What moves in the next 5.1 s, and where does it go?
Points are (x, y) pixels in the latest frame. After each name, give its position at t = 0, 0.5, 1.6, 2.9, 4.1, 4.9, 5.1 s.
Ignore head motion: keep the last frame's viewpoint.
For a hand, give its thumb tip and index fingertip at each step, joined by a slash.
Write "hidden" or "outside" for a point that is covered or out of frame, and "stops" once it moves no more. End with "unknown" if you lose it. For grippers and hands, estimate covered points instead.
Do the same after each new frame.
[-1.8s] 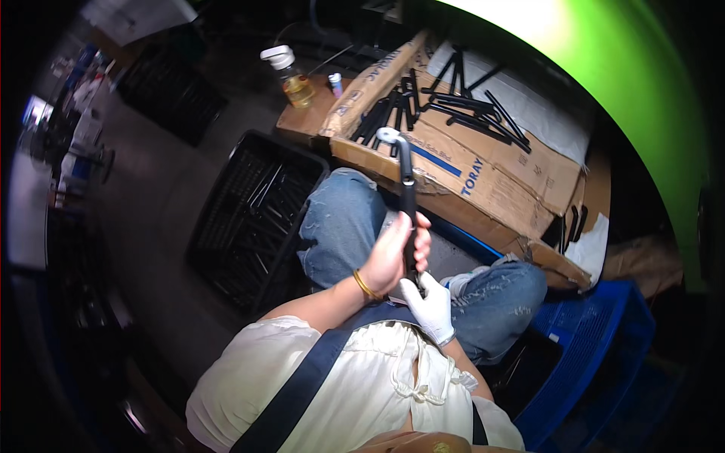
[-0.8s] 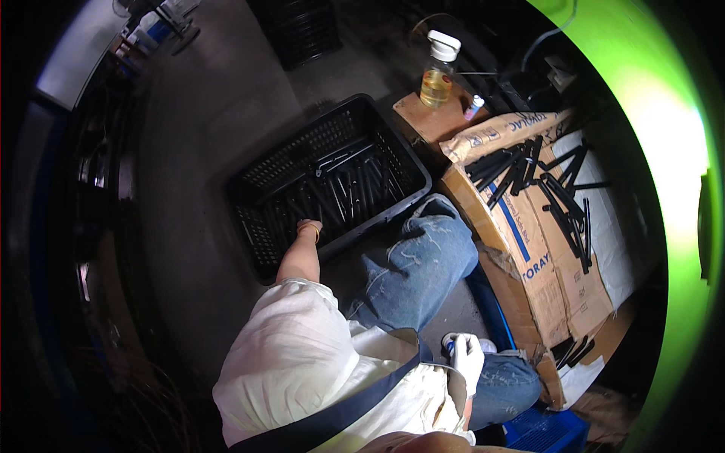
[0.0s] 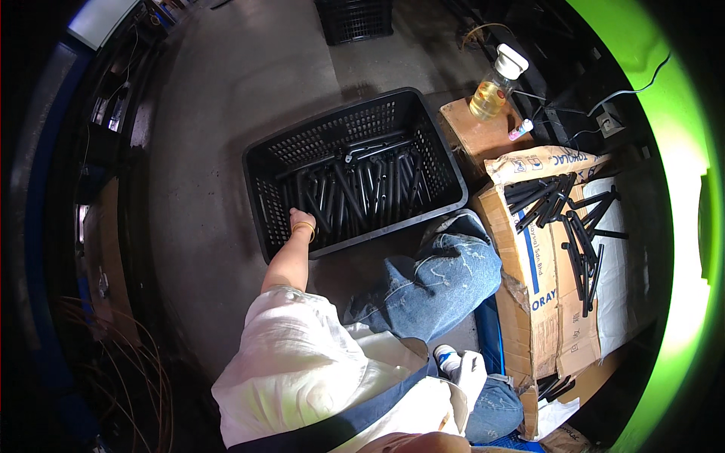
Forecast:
black plastic handle with bent end: hidden hidden hidden (534, 189) (547, 352) stops
small trimming knife: hidden hidden hidden (532, 353) (503, 382) (492, 377) (493, 380)
left hand: (307, 213)/(296, 213) (323, 210)/(328, 199) (317, 221)/(314, 219) (537, 204)/(538, 199) (498, 377)/(523, 351) (489, 374)/(521, 351) (489, 378)/(516, 351)
right hand: (469, 354)/(464, 354) (466, 353)/(461, 354) (449, 350)/(449, 347) (531, 352)/(527, 347) (495, 394)/(490, 390) (487, 385)/(485, 381) (486, 390)/(485, 385)

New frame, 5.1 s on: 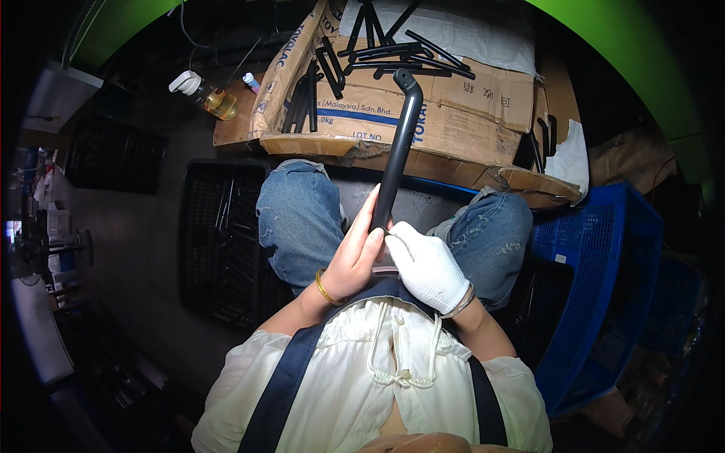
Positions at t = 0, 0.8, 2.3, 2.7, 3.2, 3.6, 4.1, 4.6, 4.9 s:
black plastic handle with bent end: (397, 159) (394, 158) (415, 189) (420, 192) (420, 195) (411, 189) (399, 182) stops
small trimming knife: (386, 231) (387, 232) (383, 241) (381, 242) (380, 246) (384, 239) (375, 239) stops
left hand: (380, 234)/(377, 189) (378, 234)/(372, 192) (365, 207)/(399, 208) (367, 207)/(402, 212) (368, 207)/(401, 215) (356, 204)/(395, 207) (352, 205)/(385, 200) (353, 204)/(387, 206) (358, 206)/(388, 209)

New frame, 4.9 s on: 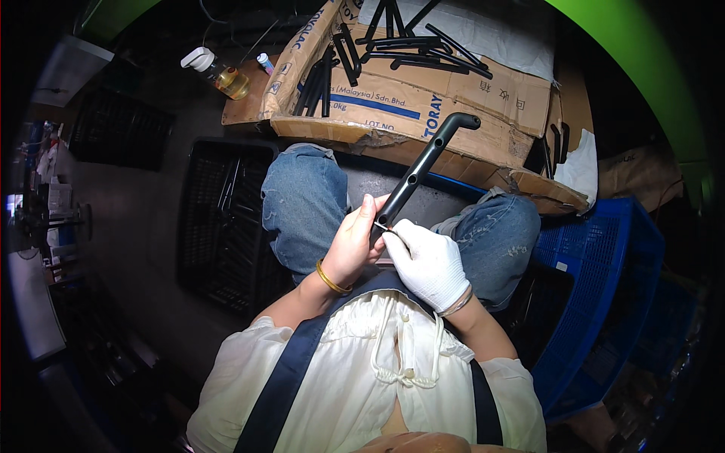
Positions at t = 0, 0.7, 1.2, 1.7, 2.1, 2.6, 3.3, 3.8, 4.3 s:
black plastic handle with bent end: (415, 177) (377, 220) (378, 215) (377, 225) (387, 196) (370, 213) (366, 207) (360, 211) (352, 230)
small trimming knife: (383, 228) (409, 211) (392, 216) (406, 204) (417, 193) (381, 226) (374, 233) (412, 206) hidden
left hand: (369, 195)/(398, 201) (389, 227)/(396, 201) (383, 210)/(391, 209) (382, 228)/(386, 227) (385, 200)/(381, 180) (364, 227)/(368, 228) (371, 236)/(365, 229) (348, 250)/(356, 244) (292, 169)/(327, 192)
right hand: (390, 237)/(392, 238) (403, 202)/(401, 202) (400, 226)/(399, 215) (422, 208)/(423, 207) (391, 205)/(398, 185) (387, 237)/(386, 230) (380, 245)/(381, 242) (409, 216)/(406, 217) (379, 215)/(382, 210)

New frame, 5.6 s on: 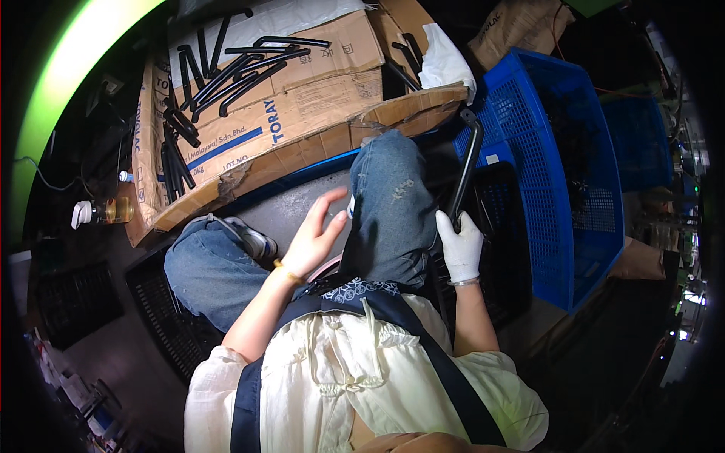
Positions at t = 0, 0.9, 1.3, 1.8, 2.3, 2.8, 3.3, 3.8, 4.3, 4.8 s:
black plastic handle with bent end: hidden hidden (180, 121) (178, 131) (180, 156) (197, 210) (281, 197) (362, 178) (367, 179) (252, 158)
black plastic handle with bent end: hidden hidden hidden hidden hidden hidden (221, 153) (244, 131) (236, 113) hidden
small trimming knife: hidden hidden hidden hidden hidden (289, 191) (331, 161) (364, 139) (367, 140) (328, 155)
left hand: (345, 214)/(352, 198) (301, 177)/(327, 179) (204, 133)/(197, 125) (199, 143)/(189, 137) (161, 168)/(161, 169) (159, 205)/(158, 188) (254, 167)/(254, 152) (240, 144)/(231, 136) (235, 130)/(235, 135) (265, 219)/(272, 195)
right hand: (440, 214)/(446, 223) (457, 198)/(450, 192) (400, 183)/(399, 176) (404, 185)/(402, 181) (396, 176)/(394, 168) (265, 203)/(259, 206) (283, 199)/(284, 193) (356, 150)/(347, 146) (366, 154)/(355, 154) (254, 167)/(261, 169)

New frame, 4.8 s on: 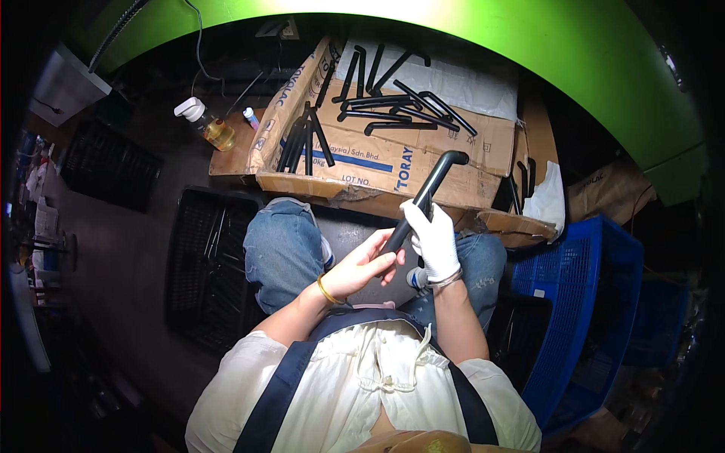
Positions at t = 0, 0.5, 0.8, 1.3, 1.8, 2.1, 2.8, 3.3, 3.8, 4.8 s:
black plastic handle with bent end: (417, 204) (407, 208) (383, 219) (397, 211) (400, 212) (380, 203) (376, 219) (373, 215) (373, 216) (386, 226)
small trimming knife: (448, 231) (414, 225) (393, 221) (404, 220) (415, 218) (410, 228) (362, 269) (363, 268) (365, 268) hidden
left hand: (393, 253)/(402, 237) (379, 253)/(386, 244) (373, 246)/(380, 244) (394, 241)/(393, 246) (392, 245)/(394, 231) (370, 248)/(373, 229) (343, 247)/(363, 241) (346, 249)/(363, 236) (352, 252)/(363, 237) (362, 249)/(379, 238)
right hand: (406, 208)/(405, 212) (387, 218)/(395, 226) (391, 228)/(390, 232) (398, 230)/(394, 231) (414, 228)/(412, 228) (412, 241)/(405, 241) (372, 280)/(370, 280) (371, 277)/(368, 281) (370, 276)/(366, 280) (404, 266)/(397, 264)

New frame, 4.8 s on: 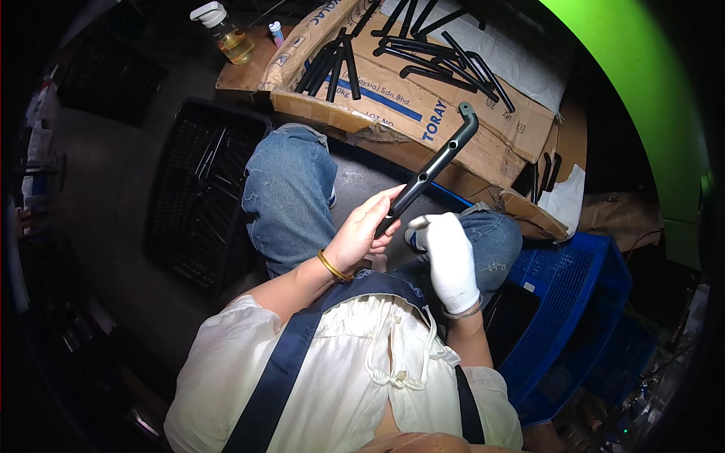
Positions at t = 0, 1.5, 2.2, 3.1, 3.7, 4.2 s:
small trimming knife: hidden (400, 225) (385, 225) (383, 230) (384, 226) (387, 221)
left hand: (387, 197)/(405, 188) (376, 196)/(402, 185) (372, 200)/(396, 183) stops
right hand: (430, 228)/(421, 223) (408, 234)/(405, 230) (388, 234)/(393, 235) (385, 238)/(391, 241) (386, 236)/(390, 238) (385, 231)/(387, 235)

